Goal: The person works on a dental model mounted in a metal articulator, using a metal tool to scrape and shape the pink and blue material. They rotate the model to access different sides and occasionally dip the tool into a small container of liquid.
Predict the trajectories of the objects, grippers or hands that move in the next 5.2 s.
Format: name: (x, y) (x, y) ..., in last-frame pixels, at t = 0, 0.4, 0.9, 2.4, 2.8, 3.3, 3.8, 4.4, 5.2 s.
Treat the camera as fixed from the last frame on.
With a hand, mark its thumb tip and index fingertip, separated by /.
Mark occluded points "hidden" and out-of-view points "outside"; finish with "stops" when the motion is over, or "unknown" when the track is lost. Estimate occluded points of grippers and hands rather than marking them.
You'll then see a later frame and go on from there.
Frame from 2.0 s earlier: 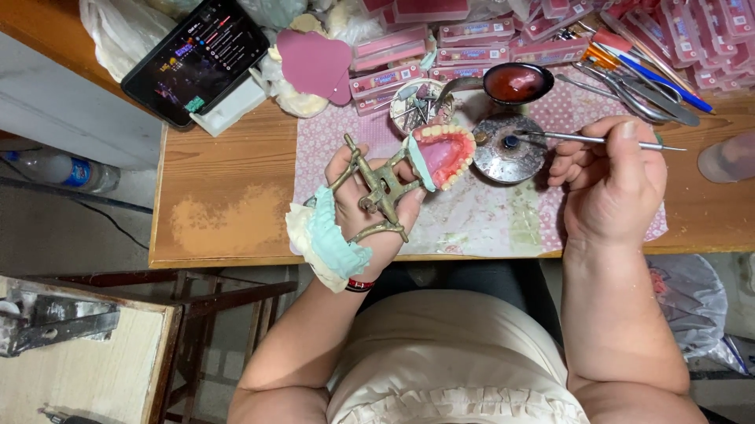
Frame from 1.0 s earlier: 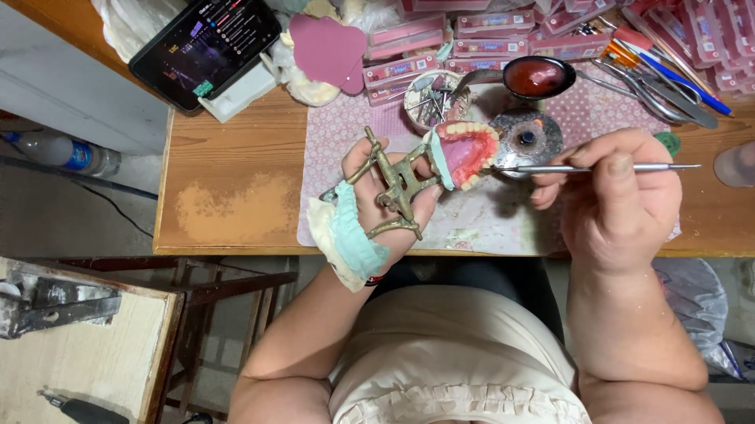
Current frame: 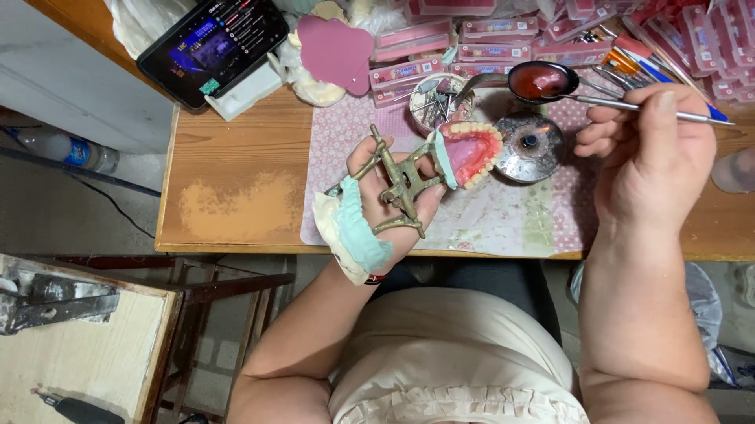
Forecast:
slim metal wax carving tool: (637, 108) (632, 129) (578, 179) (511, 247) (508, 239) (511, 240) (515, 241) (569, 209) (538, 206)
right hand: (659, 93)/(637, 98) (656, 108)/(618, 120) (586, 167)/(567, 171) (503, 258)/(497, 236) (499, 255)/(492, 229) (503, 257)/(496, 230) (506, 256)/(498, 231) (561, 209)/(543, 194) (556, 206)/(539, 201)

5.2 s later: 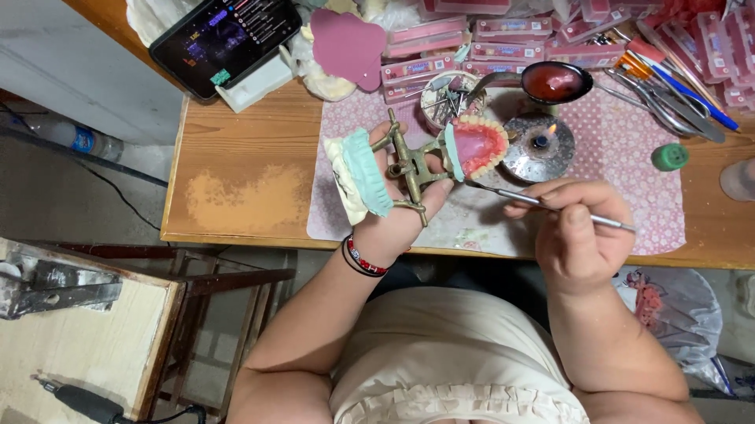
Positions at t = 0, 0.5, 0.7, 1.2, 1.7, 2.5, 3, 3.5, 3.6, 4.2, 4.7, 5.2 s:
slim metal wax carving tool: (551, 206) (569, 213) (576, 208) (647, 116) (604, 154) (578, 191) (575, 191) (601, 182) (640, 164) (695, 133) (669, 151) (662, 152)
left hand: (446, 186)/(399, 127) (444, 185)/(399, 126) (444, 185)/(400, 126) (447, 189)/(395, 128) (450, 193)/(405, 132) (451, 192)/(408, 131) (448, 189)/(408, 130) (449, 188)/(407, 129) (449, 189)/(406, 130) (449, 191)/(405, 129) (455, 196)/(410, 132) (455, 198)/(409, 132)
right hand: (569, 207)/(551, 202) (581, 218)/(569, 202) (585, 211)/(575, 195) (671, 100)/(644, 106) (640, 140)/(610, 145) (591, 183)/(565, 182) (587, 187)/(565, 179) (613, 174)/(592, 173) (655, 153)/(629, 153) (730, 128)/(702, 122) (703, 140)/(664, 143) (693, 143)/(661, 145)

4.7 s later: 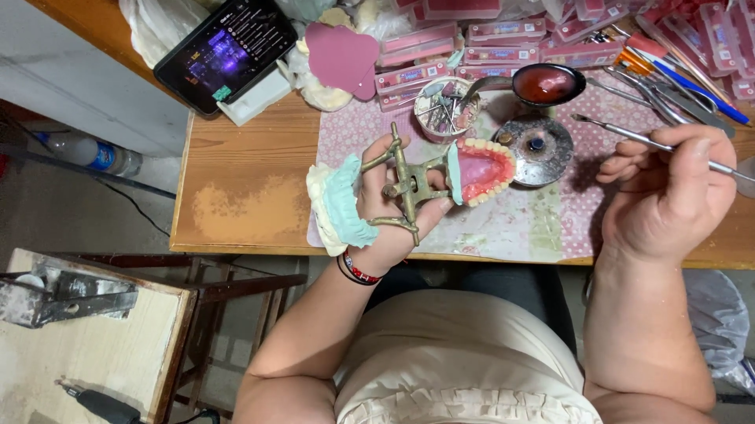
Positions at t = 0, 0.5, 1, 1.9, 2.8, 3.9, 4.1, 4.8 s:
metal articulator with dental casts and pink denture: (409, 185) (409, 187) (410, 186) (409, 186) (407, 180) (405, 183) (402, 187) (387, 199)
slim metal wax carving tool: (665, 148) (658, 150) (658, 155) (651, 162) (632, 163) (633, 143) (628, 181) (622, 170)
left hand: (447, 201)/(400, 139) (447, 203)/(399, 139) (450, 204)/(401, 141) (450, 202)/(400, 139) (444, 200)/(394, 135) (442, 202)/(396, 132) (438, 207)/(391, 138) (425, 216)/(386, 153)
right hand: (699, 137)/(662, 141) (689, 140)/(659, 143) (686, 143)/(651, 145) (673, 146)/(641, 153) (668, 148)/(636, 157) (632, 222)/(642, 123) (627, 172)/(634, 156) (620, 170)/(617, 159)

